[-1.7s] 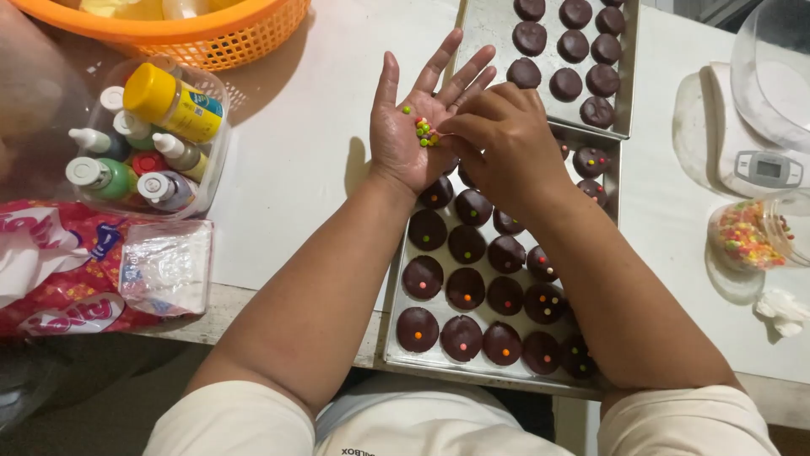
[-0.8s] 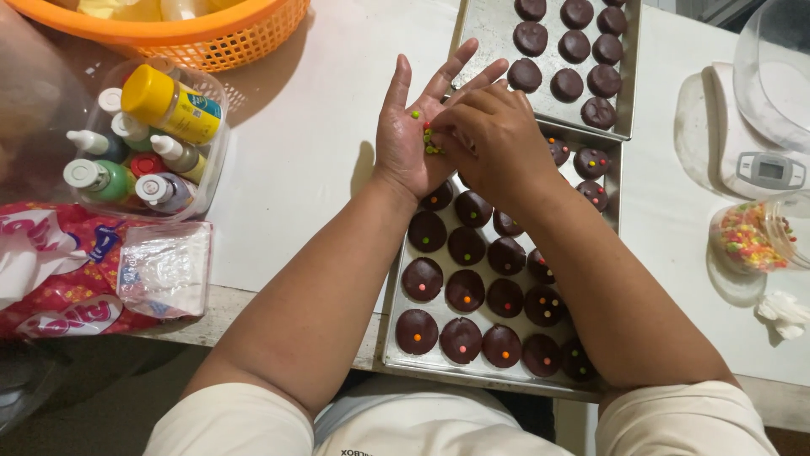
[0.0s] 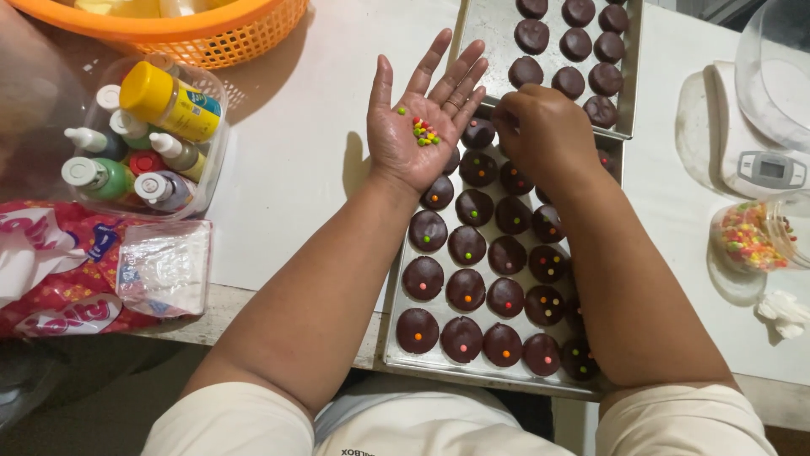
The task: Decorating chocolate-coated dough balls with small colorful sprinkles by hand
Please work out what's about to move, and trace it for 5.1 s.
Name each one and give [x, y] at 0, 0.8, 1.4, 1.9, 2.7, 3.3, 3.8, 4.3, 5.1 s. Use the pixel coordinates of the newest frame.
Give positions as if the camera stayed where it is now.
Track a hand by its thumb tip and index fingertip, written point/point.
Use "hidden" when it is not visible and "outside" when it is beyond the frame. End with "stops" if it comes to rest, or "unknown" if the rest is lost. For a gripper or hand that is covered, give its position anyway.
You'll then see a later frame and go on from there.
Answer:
handful of colorful sprinkles: [425, 132] [426, 132] [429, 133] [427, 134] [426, 133] [426, 133] [411, 123] [424, 134] [427, 181]
green round sprinkle: [401, 110] [403, 110] [408, 110] [407, 111] [403, 112] [404, 110] [386, 104] [401, 112] [408, 154]
left hand: [384, 55]/[447, 34] [386, 54]/[450, 35] [390, 53]/[458, 33] [391, 55]/[457, 36] [385, 57]/[449, 35] [384, 56]/[450, 36] [363, 50]/[427, 25] [382, 59]/[444, 40] [405, 97]/[475, 83]
right hand: [502, 118]/[504, 122] [506, 109]/[506, 118] [445, 147]/[440, 138] [445, 129]/[460, 142] [492, 122]/[506, 140] [495, 126]/[507, 135] [656, 78]/[662, 83] [671, 144]/[679, 126] [741, 129]/[752, 120]

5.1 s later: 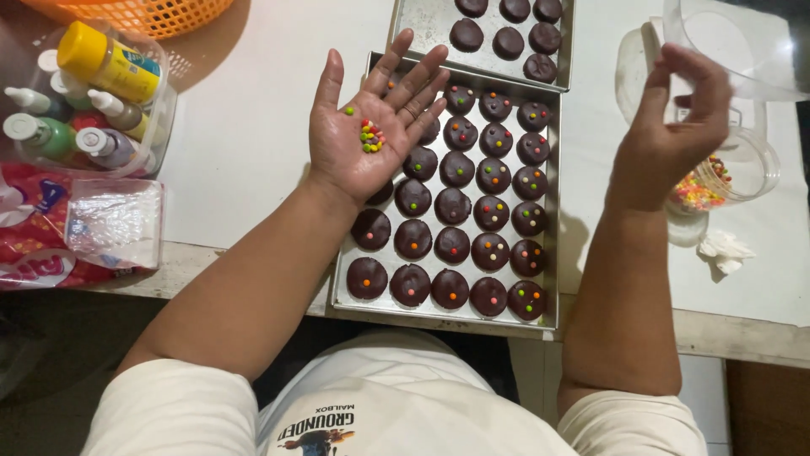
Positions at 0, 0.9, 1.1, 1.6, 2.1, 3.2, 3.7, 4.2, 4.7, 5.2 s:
handful of colorful sprinkles: [371, 137] [400, 175] [402, 176] [402, 171] [397, 168] [361, 131] [382, 148] [382, 147] [386, 152] [408, 180]
green round sprinkle: [349, 110] [385, 144] [387, 145] [386, 142] [380, 140] [334, 106] [360, 122] [361, 121] [367, 124] [395, 151]
left hand: [337, 50]/[409, 37] [381, 80]/[465, 78] [384, 81]/[465, 81] [381, 78]/[461, 79] [374, 76]/[456, 71] [309, 43]/[386, 17] [344, 58]/[424, 43] [344, 57]/[425, 44] [357, 64]/[428, 54] [391, 89]/[470, 95]
right hand: [664, 66]/[669, 54] [429, 164]/[425, 158] [422, 172]/[419, 165] [416, 162]/[421, 165] [429, 145]/[438, 140] [486, 125]/[492, 120] [451, 162]/[456, 159] [457, 163]/[456, 166] [477, 123]/[472, 119] [425, 180]/[414, 169]

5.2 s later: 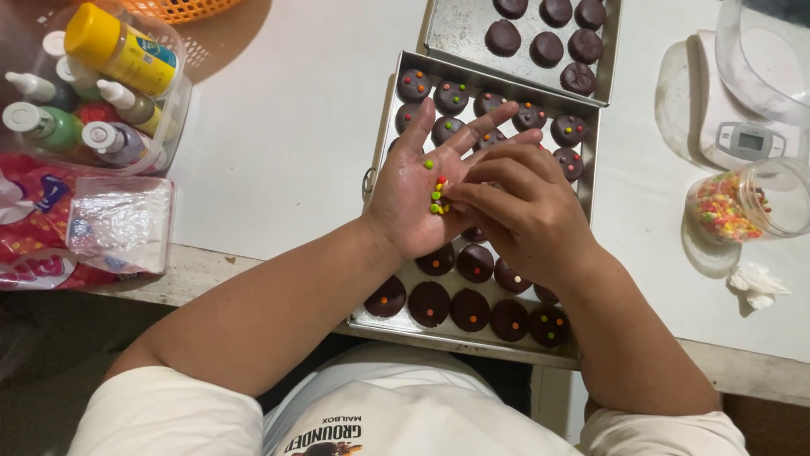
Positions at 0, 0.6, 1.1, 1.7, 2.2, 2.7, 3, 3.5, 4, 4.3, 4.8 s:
handful of colorful sprinkles: [439, 196] [446, 204] [449, 207] [416, 166] [403, 151] [403, 152] [405, 154] [420, 167] [420, 166] [404, 149] [387, 130]
green round sprinkle: [428, 165] [436, 171] [440, 174] [397, 134] [381, 120] [381, 120] [384, 122] [404, 134] [406, 133] [384, 117] [361, 100]
white round sprinkle: hidden [450, 183] [454, 187] [414, 142] [398, 128] [399, 127] [401, 129] [420, 143] [422, 143] [401, 125] [380, 108]
left hand: [431, 98]/[514, 108] [442, 107]/[525, 120] [450, 110]/[532, 128] [392, 66]/[479, 61] [369, 50]/[455, 39] [370, 50]/[454, 39] [373, 52]/[458, 43] [400, 68]/[482, 68] [397, 65]/[486, 69] [370, 51]/[456, 40] [341, 37]/[419, 14]
right hand: [461, 201]/[450, 187] [465, 202]/[458, 193] [463, 210]/[459, 196] [518, 148]/[531, 140] [499, 177]/[498, 175] [511, 167]/[498, 160] [504, 175]/[497, 174] [482, 142]/[471, 141] [446, 146]/[439, 147] [463, 119]/[466, 115] [442, 156]/[448, 156]

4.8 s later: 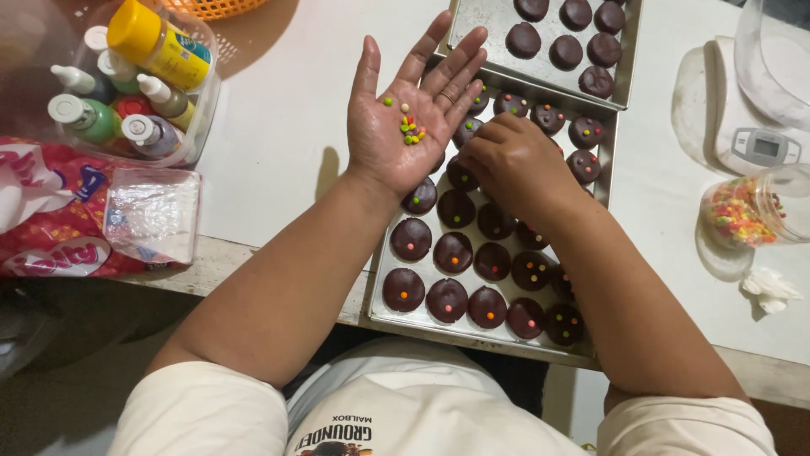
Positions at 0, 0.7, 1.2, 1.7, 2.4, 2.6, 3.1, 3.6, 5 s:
handful of colorful sprinkles: [411, 129] [413, 132] [417, 134] [442, 161] [418, 136] [415, 134] [417, 135] [417, 136] [393, 114]
green round sprinkle: [387, 100] [390, 102] [395, 104] [429, 127] [396, 105] [392, 104] [394, 105] [397, 106] [364, 86]
white round sprinkle: [405, 108] [406, 109] [411, 112] [442, 135] hidden hidden hidden hidden hidden
left hand: [371, 38]/[447, 17] [374, 38]/[450, 21] [380, 41]/[456, 24] [423, 62]/[506, 68] [380, 42]/[459, 25] [376, 40]/[455, 26] [381, 43]/[457, 25] [382, 45]/[459, 32] [335, 25]/outside
right hand: [461, 157]/[467, 156] [473, 160]/[464, 158] [527, 105]/[509, 103] [457, 133]/[447, 127] [511, 111]/[510, 108] [487, 157]/[489, 158] [485, 165]/[478, 166] [495, 167]/[481, 169] [465, 112]/[463, 110]

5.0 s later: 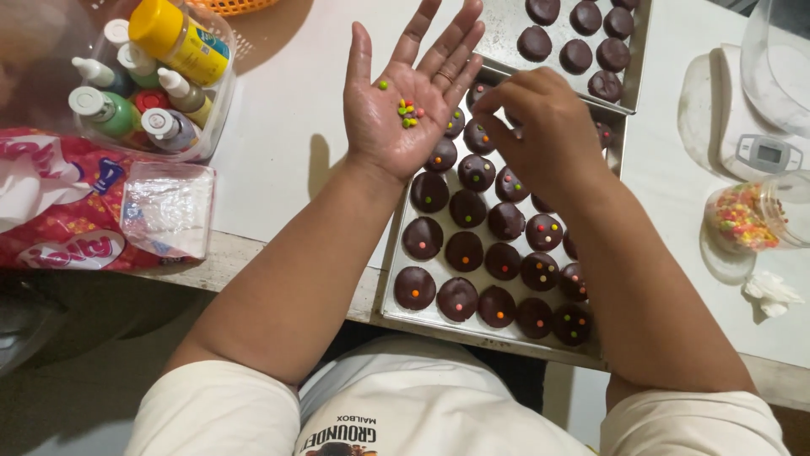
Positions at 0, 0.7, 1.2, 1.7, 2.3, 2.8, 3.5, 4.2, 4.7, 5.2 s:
handful of colorful sprinkles: [410, 113] [413, 115] [413, 114] [423, 123] [435, 135] [412, 114] [417, 119] [428, 127] [448, 148] [455, 156]
green round sprinkle: [382, 85] [386, 86] [387, 86] [400, 92] [418, 104] [386, 85] [392, 89] [407, 94] hidden hidden
left hand: [358, 23]/outside [362, 23]/[440, 3] [363, 22]/outside [381, 29]/[462, 10] [402, 38]/[489, 28] [361, 22]/outside [370, 24]/[450, 5] [392, 30]/[472, 15] [435, 52]/[468, 99] [450, 56]/[478, 107]
right hand: [481, 113]/[479, 111] [448, 136]/[446, 146] [461, 152]/[440, 155] [517, 79]/[503, 78] [454, 127]/[448, 131] [477, 125]/[474, 124] [467, 146]/[455, 139] [532, 83]/[521, 69] [450, 108]/[435, 113] [456, 126]/[457, 128]

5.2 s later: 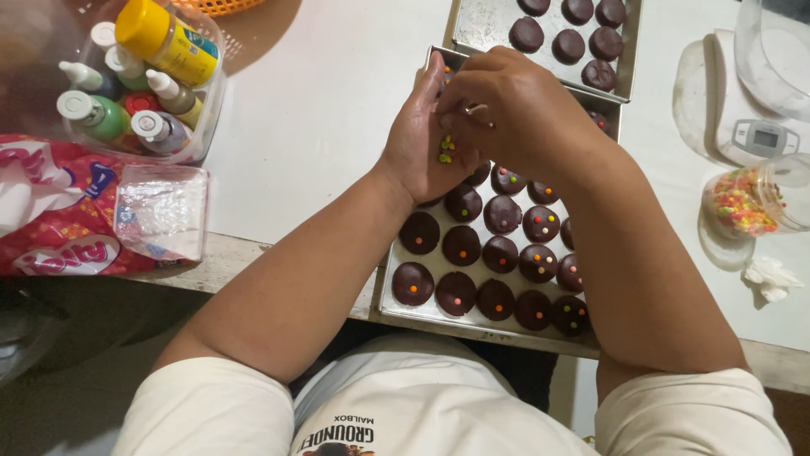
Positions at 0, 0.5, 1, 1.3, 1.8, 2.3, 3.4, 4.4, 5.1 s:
handful of colorful sprinkles: [447, 149] [434, 135] [410, 114] [423, 125] [422, 124] [423, 126] [440, 144] [427, 133] [427, 132]
left hand: [438, 49]/[469, 100] [413, 36]/[496, 39] [369, 23]/[442, 7] [390, 32]/[464, 21] [389, 33]/[463, 23] [390, 33]/[464, 23] [415, 45]/[504, 42] [397, 38]/[473, 28] [396, 38]/[475, 25]
right hand: [447, 120]/[448, 122] [474, 106]/[470, 103] [486, 213]/[484, 210] [483, 238]/[482, 237] [486, 242]/[483, 241] [498, 254]/[480, 249] [457, 138]/[454, 142] [463, 233]/[464, 235] [477, 243]/[456, 239]

